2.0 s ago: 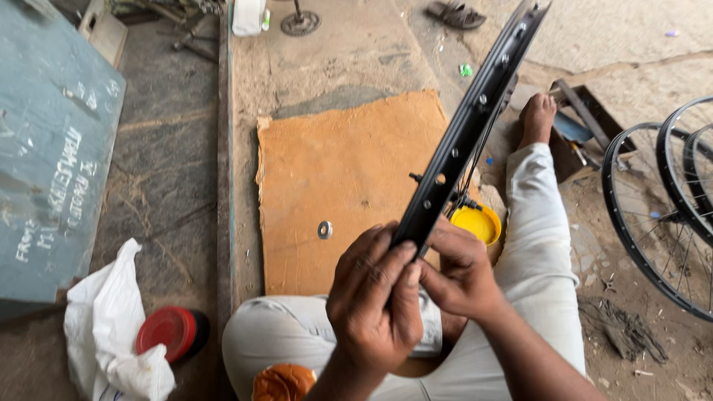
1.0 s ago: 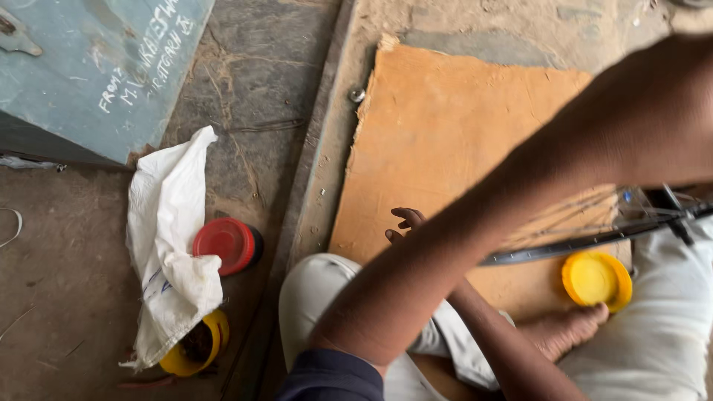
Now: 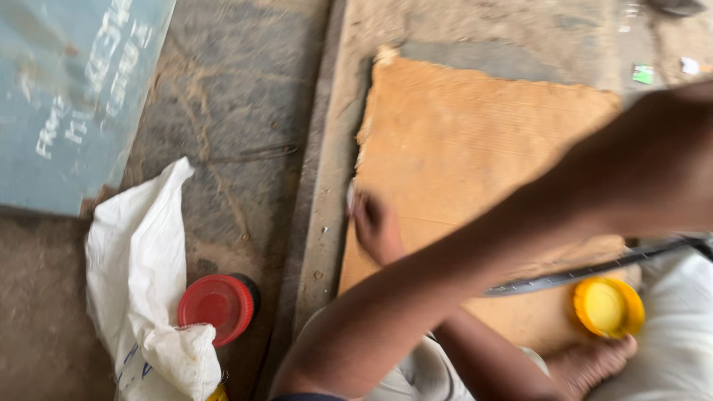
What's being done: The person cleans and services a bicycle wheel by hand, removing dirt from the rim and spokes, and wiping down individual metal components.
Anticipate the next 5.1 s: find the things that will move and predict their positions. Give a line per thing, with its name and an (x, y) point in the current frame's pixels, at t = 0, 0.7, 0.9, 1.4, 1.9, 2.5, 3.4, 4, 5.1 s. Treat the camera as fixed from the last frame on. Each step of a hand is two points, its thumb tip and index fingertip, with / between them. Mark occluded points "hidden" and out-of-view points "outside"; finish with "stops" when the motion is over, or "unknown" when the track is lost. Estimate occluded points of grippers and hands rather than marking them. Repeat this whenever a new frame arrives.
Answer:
round silver spoke wrench: (352, 200) outside outside outside outside outside outside outside outside
right hand: (361, 208)/(361, 206) outside outside outside outside (700, 386)/outside outside outside outside

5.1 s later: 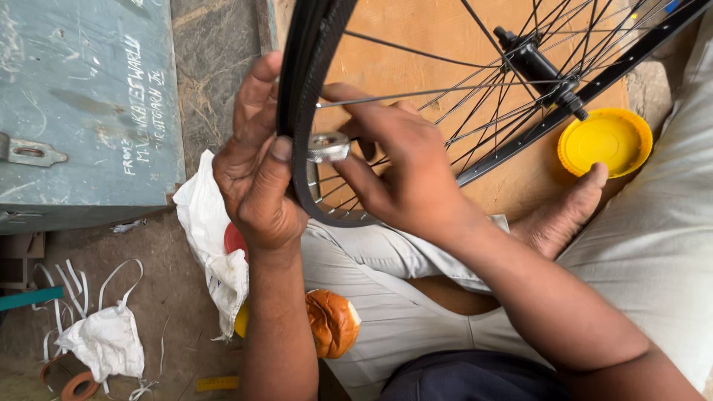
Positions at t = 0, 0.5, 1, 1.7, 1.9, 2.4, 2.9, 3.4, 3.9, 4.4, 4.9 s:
black spoked bicycle wheel: (537, 70) (533, 68) (520, 72) (529, 61) (534, 62) (521, 61) (520, 67) (491, 101) (480, 115) (487, 108) (492, 112)
round silver spoke wrench: (328, 147) (330, 154) (330, 150) (331, 147) (339, 139) (327, 144) (340, 143) (366, 141) (391, 158) (362, 168) (350, 178)
left hand: (288, 144)/(289, 114) (290, 145)/(290, 116) (286, 143)/(291, 115) (293, 139)/(300, 112) (295, 137)/(295, 99) (286, 134)/(291, 107) (293, 136)/(299, 107) (317, 146)/(322, 110) (319, 149)/(324, 113) (318, 141)/(326, 99) (314, 140)/(321, 97)
right hand: (329, 156)/(321, 110) (328, 161)/(318, 125) (329, 176)/(324, 125) (343, 163)/(325, 114) (339, 160)/(320, 113) (328, 168)/(323, 123) (337, 161)/(327, 109) (361, 163)/(371, 148) (398, 176)/(391, 152) (361, 161)/(359, 154) (344, 197)/(344, 148)

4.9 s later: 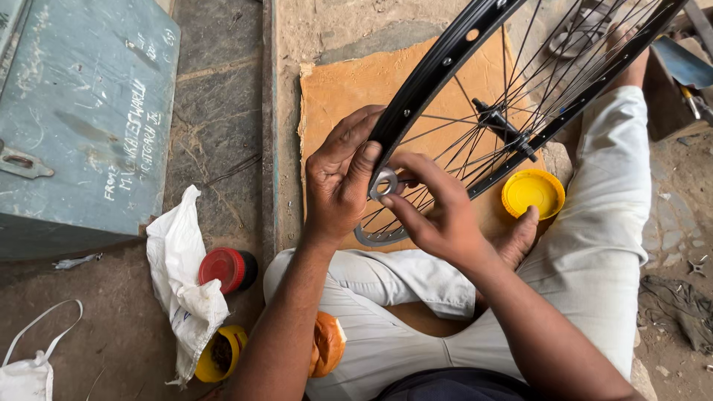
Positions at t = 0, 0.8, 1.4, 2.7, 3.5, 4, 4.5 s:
black spoked bicycle wheel: (502, 128) (476, 136) (454, 151) (455, 134) (459, 133) (501, 103) (513, 96)
round silver spoke wrench: (383, 184) (388, 131) hidden (362, 122) (357, 144) (385, 138) (381, 149)
golden-brown bread bun: (325, 344) (325, 344) (321, 349) hidden (374, 354) stops
left hand: (372, 144)/(382, 114) (390, 138)/(373, 95) (412, 119)/(412, 107) (357, 128)/(359, 120) (360, 155)/(351, 116) (346, 152)/(353, 141) (353, 153)/(357, 141)
right hand: (375, 201)/(383, 159) (383, 182)/(401, 124) (369, 359)/(329, 346) (398, 291)/(370, 259) (426, 274)/(404, 252) (392, 154)/(390, 130) (377, 155)/(385, 120)

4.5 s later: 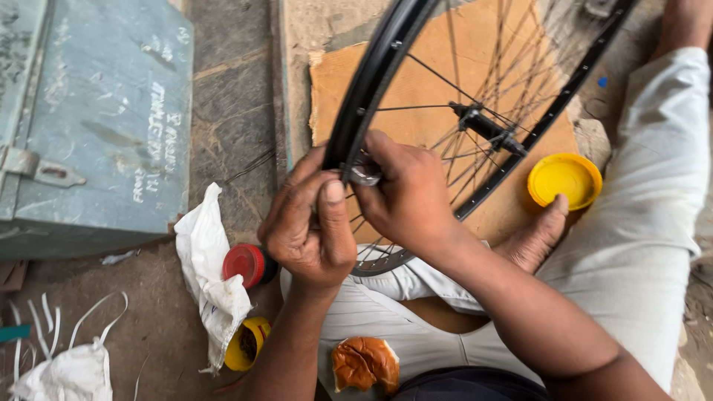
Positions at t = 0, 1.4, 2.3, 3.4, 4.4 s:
black spoked bicycle wheel: (488, 128) (432, 196) (374, 173) (406, 161) (412, 173)
round silver spoke wrench: (364, 172) (388, 7) (376, 112) hidden hidden
left hand: (330, 184)/(335, 170) (433, 285)/(474, 266) (503, 263)/(525, 290) (543, 254)/(560, 285) (523, 289)/(542, 293)
right hand: (361, 177)/(368, 143) (420, 28)/(436, 5) (412, 133)/(415, 112) (504, 79)/(523, 45) (507, 156)/(532, 113)

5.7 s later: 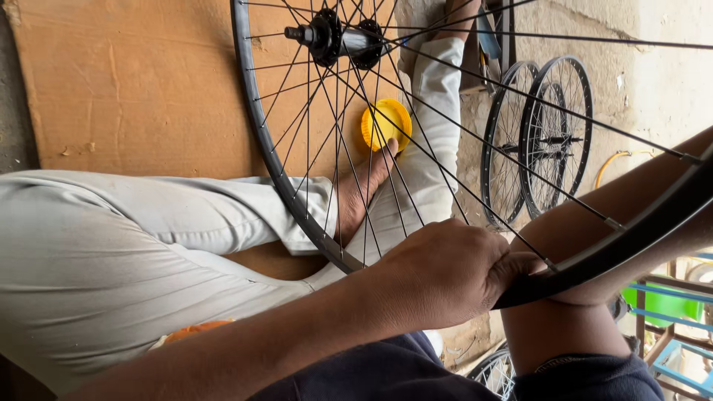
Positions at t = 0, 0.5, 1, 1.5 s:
round silver spoke wrench: hidden hidden (667, 173) (648, 201)
left hand: (521, 275)/(485, 286) (461, 271)/(457, 263) (482, 277)/(457, 263) (471, 273)/(453, 264)

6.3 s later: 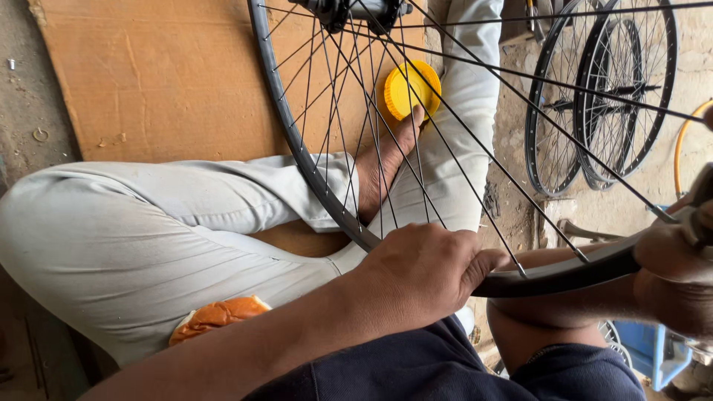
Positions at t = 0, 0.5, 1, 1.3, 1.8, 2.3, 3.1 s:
black spoked bicycle wheel: (359, 11) (361, 13) outside hidden outside outside outside
round silver spoke wrench: hidden hidden hidden (498, 111) outside (237, 35) outside
left hand: (490, 274)/(461, 269) (492, 270)/(464, 265) (484, 316)/(492, 258) outside unknown

